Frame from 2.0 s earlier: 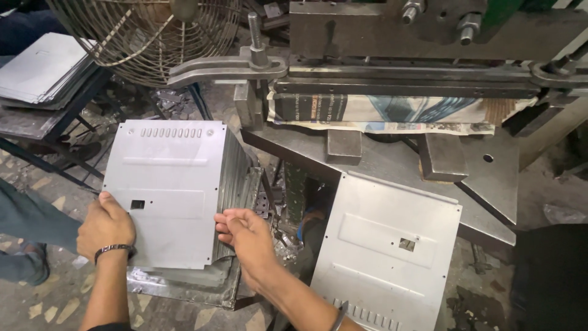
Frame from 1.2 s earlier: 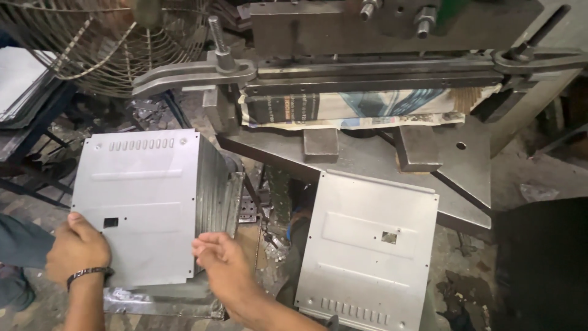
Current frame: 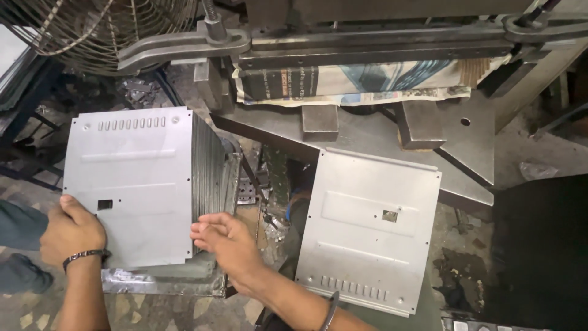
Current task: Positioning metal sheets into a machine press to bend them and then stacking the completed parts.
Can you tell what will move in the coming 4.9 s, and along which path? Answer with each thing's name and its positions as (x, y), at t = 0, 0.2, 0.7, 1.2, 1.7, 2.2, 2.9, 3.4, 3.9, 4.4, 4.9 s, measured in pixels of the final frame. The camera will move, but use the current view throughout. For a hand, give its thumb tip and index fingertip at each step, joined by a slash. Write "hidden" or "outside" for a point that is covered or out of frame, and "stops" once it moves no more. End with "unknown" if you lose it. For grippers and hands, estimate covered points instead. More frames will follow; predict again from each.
gray vented metal sheet: (129, 187) (129, 188) (126, 186) (112, 188) (359, 149) (426, 102) (431, 106) (466, 149) (427, 127) (422, 104) (422, 105)
left hand: (67, 197)/(67, 210) (67, 197)/(68, 212) (64, 197)/(65, 210) (65, 199)/(13, 204) (268, 159)/(271, 150) (349, 88)/(356, 98) (352, 90)/(353, 97) (349, 184)/(341, 166) (337, 108)/(282, 82) (341, 92)/(348, 100) (341, 92)/(346, 99)
right hand: (203, 226)/(199, 222) (205, 225)/(201, 221) (205, 227)/(204, 220) (142, 210)/(150, 217) (395, 154)/(383, 144) (457, 90)/(447, 98) (458, 90)/(451, 98) (403, 149)/(412, 81) (438, 123)/(423, 129) (451, 92)/(437, 109) (448, 93)/(436, 111)

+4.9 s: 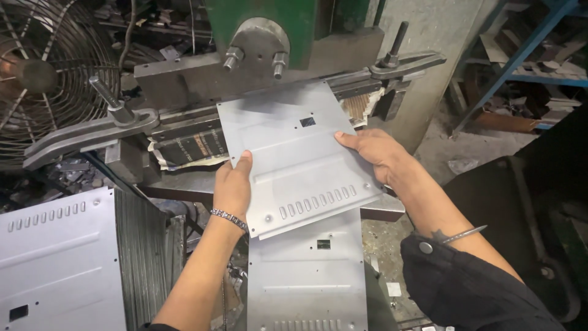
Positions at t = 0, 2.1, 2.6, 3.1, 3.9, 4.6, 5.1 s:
gray vented metal sheet: (295, 156) (306, 273) stops
gray vented metal sheet: (55, 276) hidden (281, 178) (301, 162) (300, 159) (301, 219) (300, 163)
right hand: (337, 134)/(337, 149) (333, 242)/(325, 244) (335, 168)/(322, 179) (349, 149)/(345, 157) (350, 150)/(347, 157) (324, 206)/(330, 198) (339, 139)/(335, 152)

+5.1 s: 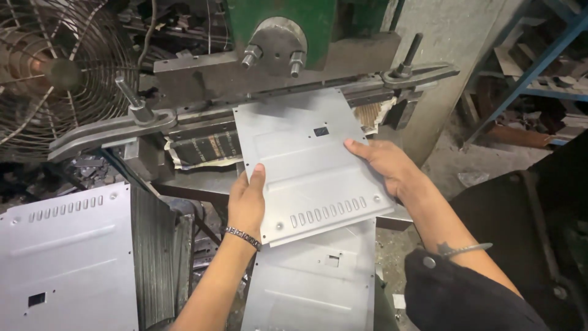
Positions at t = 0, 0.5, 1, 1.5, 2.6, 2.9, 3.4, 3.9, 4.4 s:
gray vented metal sheet: (310, 165) (309, 165) (312, 166) (325, 274) (325, 267) (326, 262) (329, 263) (325, 258) (320, 260)
left hand: (259, 166)/(271, 164) (261, 163)/(271, 162) (264, 167)/(266, 166) (272, 268)/(259, 249) (286, 240)/(288, 240) (281, 239)/(280, 241) (285, 237)/(285, 240) (285, 219)/(284, 235) (273, 250)/(278, 250)
right hand: (348, 144)/(343, 157) (347, 142)/(342, 157) (357, 141)/(354, 147) (368, 279)/(392, 263) (379, 255)/(366, 264) (379, 244)/(370, 251) (375, 252)/(365, 260) (373, 242)/(370, 257) (368, 250)/(363, 257)

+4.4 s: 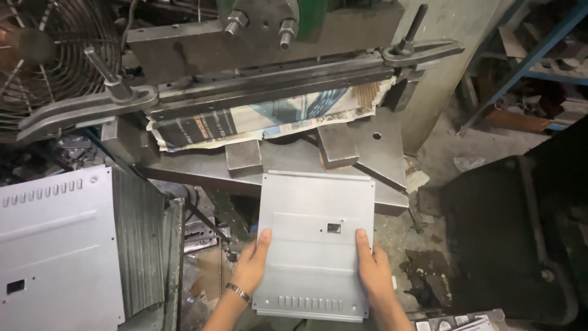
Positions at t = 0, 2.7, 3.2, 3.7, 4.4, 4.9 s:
gray vented metal sheet: (314, 244) (250, 270) (259, 295) (273, 281) (290, 250) (281, 272)
gray vented metal sheet: (51, 256) (51, 256) (51, 256) (51, 256) (51, 256) (43, 264)
left hand: (267, 233)/(272, 234) (201, 253)/(209, 253) (219, 266)/(218, 268) (238, 251)/(246, 248) (228, 284)/(220, 271) unknown

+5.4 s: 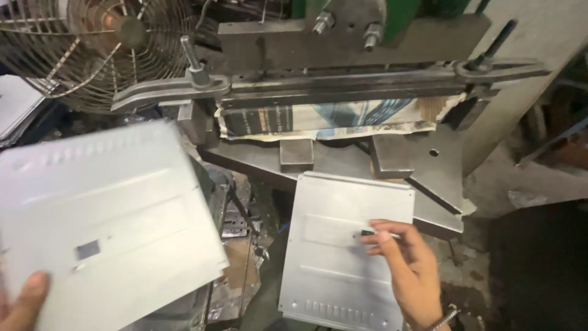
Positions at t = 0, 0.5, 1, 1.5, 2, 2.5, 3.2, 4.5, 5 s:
gray vented metal sheet: (108, 230) (370, 147) (387, 141) (401, 175) (368, 162) (381, 140) (391, 144) (365, 238) (365, 238)
left hand: (60, 279)/(68, 252) (315, 157)/(324, 158) (319, 157)/(325, 158) (308, 236)/(302, 216) (300, 155)/(285, 152) (312, 134)/(319, 140) (315, 136)/(318, 136) (120, 168)/(108, 161) unknown
right hand: (384, 236)/(376, 226) (420, 146)/(412, 153) (420, 142)/(414, 149) (369, 187)/(363, 118) (396, 163)/(392, 165) (407, 139)/(402, 144) (412, 135)/(406, 143) (444, 277)/(452, 274) (437, 263)/(445, 255)

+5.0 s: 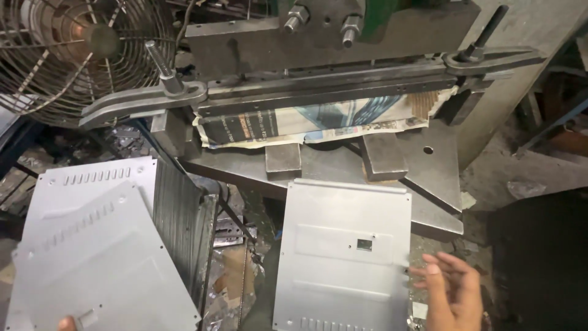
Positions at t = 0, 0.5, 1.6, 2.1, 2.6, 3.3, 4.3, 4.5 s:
gray vented metal sheet: (91, 231) (93, 223) hidden hidden (354, 251) (364, 158) (363, 152) (362, 152)
gray vented metal sheet: (73, 195) hidden (86, 252) (89, 244) (87, 244) stops
right hand: (434, 267)/(443, 258) (402, 244)/(404, 233) unknown

